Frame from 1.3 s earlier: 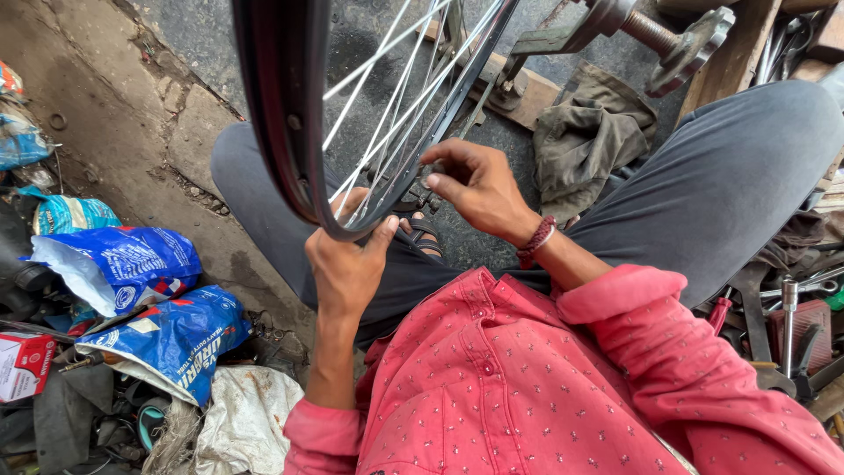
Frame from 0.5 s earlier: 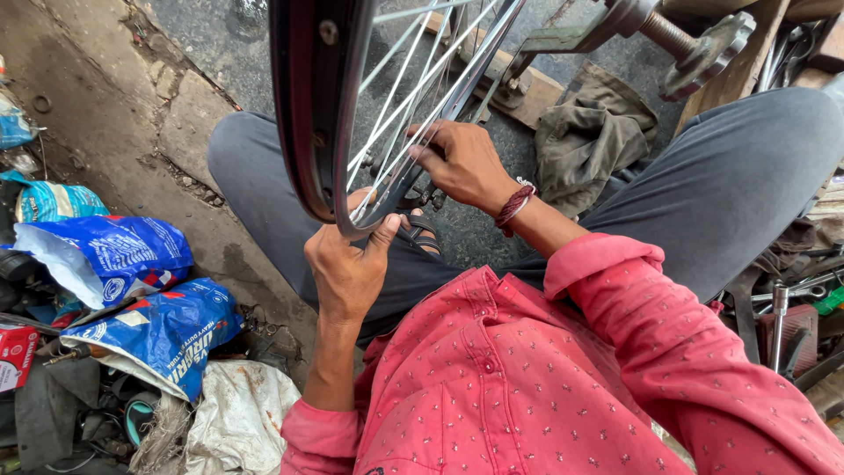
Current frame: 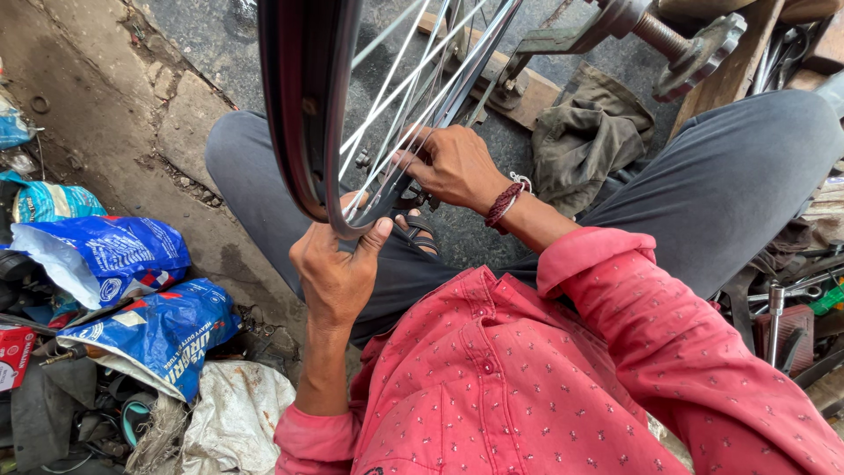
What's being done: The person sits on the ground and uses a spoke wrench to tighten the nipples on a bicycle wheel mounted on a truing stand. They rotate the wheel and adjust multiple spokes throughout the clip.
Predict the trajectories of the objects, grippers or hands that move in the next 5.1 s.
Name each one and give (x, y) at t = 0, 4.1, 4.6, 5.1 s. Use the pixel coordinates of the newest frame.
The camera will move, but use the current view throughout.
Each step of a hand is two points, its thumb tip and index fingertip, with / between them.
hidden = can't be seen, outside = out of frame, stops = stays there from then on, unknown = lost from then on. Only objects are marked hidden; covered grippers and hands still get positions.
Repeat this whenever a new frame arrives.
black-rimmed spoked bicycle wheel: (377, 86) outside outside outside
small metal spoke wrench: (401, 157) hidden hidden (447, 141)
left hand: (389, 220)/(363, 200) (401, 137)/(373, 126) (394, 199)/(365, 199) (396, 206)/(364, 195)
right hand: (392, 157)/(412, 155) (358, 144)/(378, 138) (408, 153)/(403, 137) (447, 137)/(441, 122)

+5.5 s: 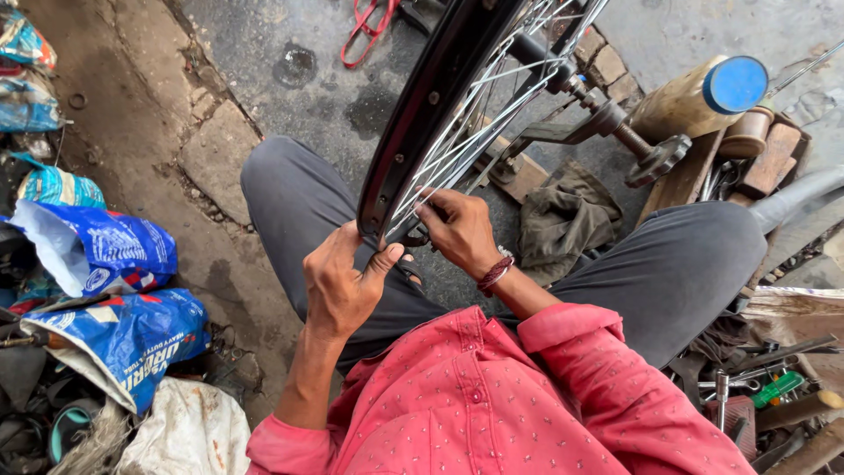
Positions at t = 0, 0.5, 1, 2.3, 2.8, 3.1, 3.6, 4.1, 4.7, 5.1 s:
black-rimmed spoked bicycle wheel: (468, 95) (460, 104) (455, 110) (457, 108) (447, 117) (441, 120) (433, 124) (431, 120) (432, 125) (439, 119)
right hand: (418, 207)/(421, 190) (417, 211)/(421, 210) (432, 217)/(422, 200) (427, 213)/(433, 209) (421, 212)/(417, 195) (417, 212)/(415, 195) (400, 208)/(394, 190) (390, 211)/(406, 177) (411, 216)/(402, 186) (418, 209)/(424, 197)

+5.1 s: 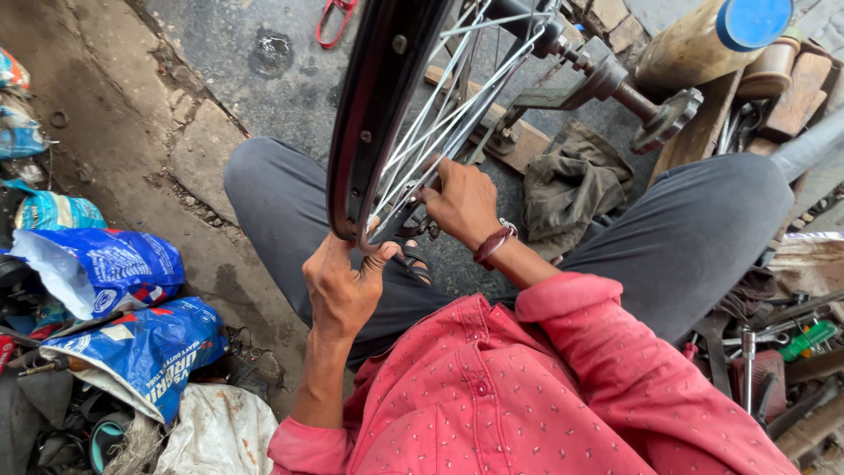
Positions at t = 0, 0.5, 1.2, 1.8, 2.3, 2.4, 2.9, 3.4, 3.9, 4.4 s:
small metal spoke wrench: (422, 189) hidden hidden (429, 191) (416, 195) (418, 192) (408, 198) (412, 198) (429, 195) (445, 193)
left hand: (396, 241)/(369, 217) (396, 241)/(370, 224) (397, 240)/(371, 217) (398, 245)/(369, 219) (393, 244)/(369, 221) (393, 243)/(370, 223) (399, 243)/(374, 230) (400, 245)/(376, 228) (400, 241)/(373, 224) (394, 248)/(365, 239)
right hand: (417, 192)/(421, 178) (388, 198)/(443, 206) (414, 199)/(407, 185) (428, 195)/(428, 175) (413, 198)/(416, 177) (412, 198)/(416, 180) (402, 197)/(417, 196) (402, 200)/(422, 165) (407, 200)/(399, 169) (446, 192)/(447, 175)

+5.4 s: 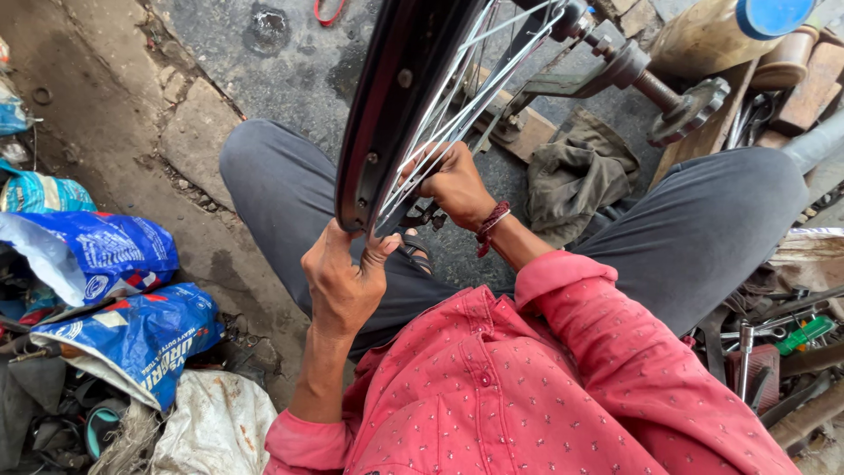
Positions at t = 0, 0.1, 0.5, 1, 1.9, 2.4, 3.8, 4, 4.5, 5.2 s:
black-rimmed spoked bicycle wheel: (433, 90) (431, 91) (440, 70) (474, 12) (462, 47) (447, 72) (398, 98) (398, 97) (393, 98) (406, 105)
small metal spoke wrench: hidden hidden hidden hidden (450, 164) (451, 183) (459, 175) (459, 175) (456, 176) (398, 186)
left hand: (398, 233)/(367, 219) (398, 231)/(369, 216) (391, 238)/(365, 225) (456, 185)/(434, 170) (406, 224)/(379, 211) (398, 228)/(377, 218) (379, 236)/(348, 212) (389, 232)/(364, 206) stops
right hand: (413, 189)/(406, 174) (412, 187)/(404, 174) (395, 180)/(399, 166) (387, 179)/(416, 176) (445, 171)/(464, 149) (452, 186)/(449, 169) (460, 177)/(460, 166) (459, 176)/(459, 165) (459, 180)/(455, 163) (394, 190)/(398, 177)

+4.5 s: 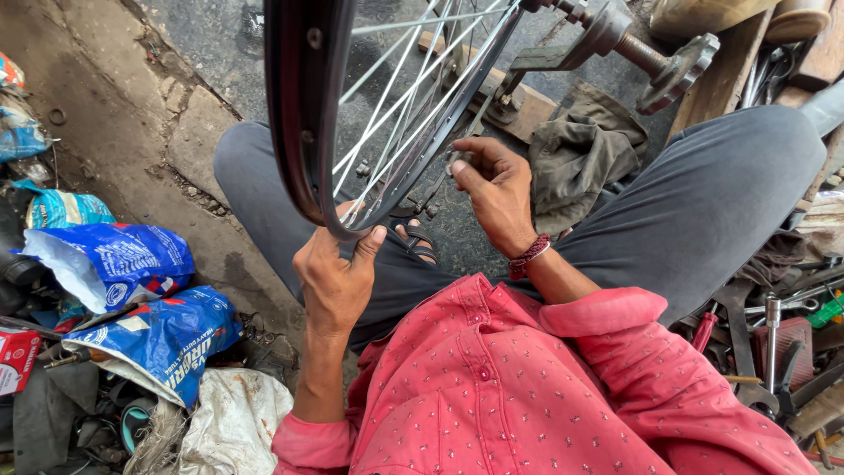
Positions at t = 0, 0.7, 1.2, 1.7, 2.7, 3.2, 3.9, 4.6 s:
black-rimmed spoked bicycle wheel: (380, 87) (392, 93) (402, 86) (409, 76) (403, 76) (408, 77) stops
small metal spoke wrench: (455, 162) (395, 177) hidden hidden (436, 155) (417, 172) stops
right hand: (457, 166)/(453, 149) (391, 181)/(395, 167) (411, 176)/(390, 166) (423, 169)/(410, 156) (434, 156)/(444, 143) (417, 179)/(417, 161) (413, 178)/(393, 146) (407, 181)/(409, 178)

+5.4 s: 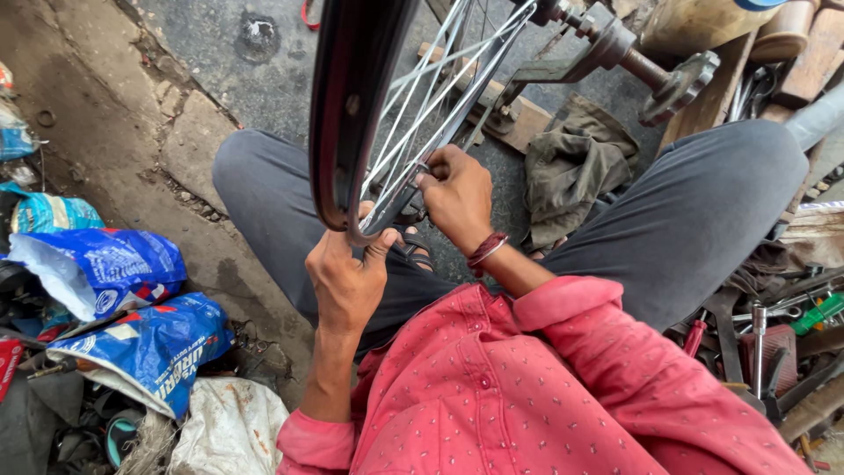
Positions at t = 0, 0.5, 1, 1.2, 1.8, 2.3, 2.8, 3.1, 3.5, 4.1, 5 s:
black-rimmed spoked bicycle wheel: (406, 90) (411, 90) (411, 92) (410, 91) (410, 94) (418, 93) (421, 90) (414, 94) (420, 80) (427, 73) (430, 79)
small metal spoke wrench: (421, 173) (431, 179) (432, 184) (429, 181) (399, 179) (407, 186) (417, 179) (423, 174) (406, 181) (413, 180) hidden
right hand: (425, 179)/(431, 162) (431, 184)/(426, 168) (434, 185)/(429, 170) (433, 186)/(426, 171) (401, 186)/(401, 170) (414, 190)/(397, 181) (429, 163)/(428, 145) (426, 183)/(422, 164) (400, 183)/(419, 176) (411, 183)/(400, 168) (423, 180)/(416, 171)

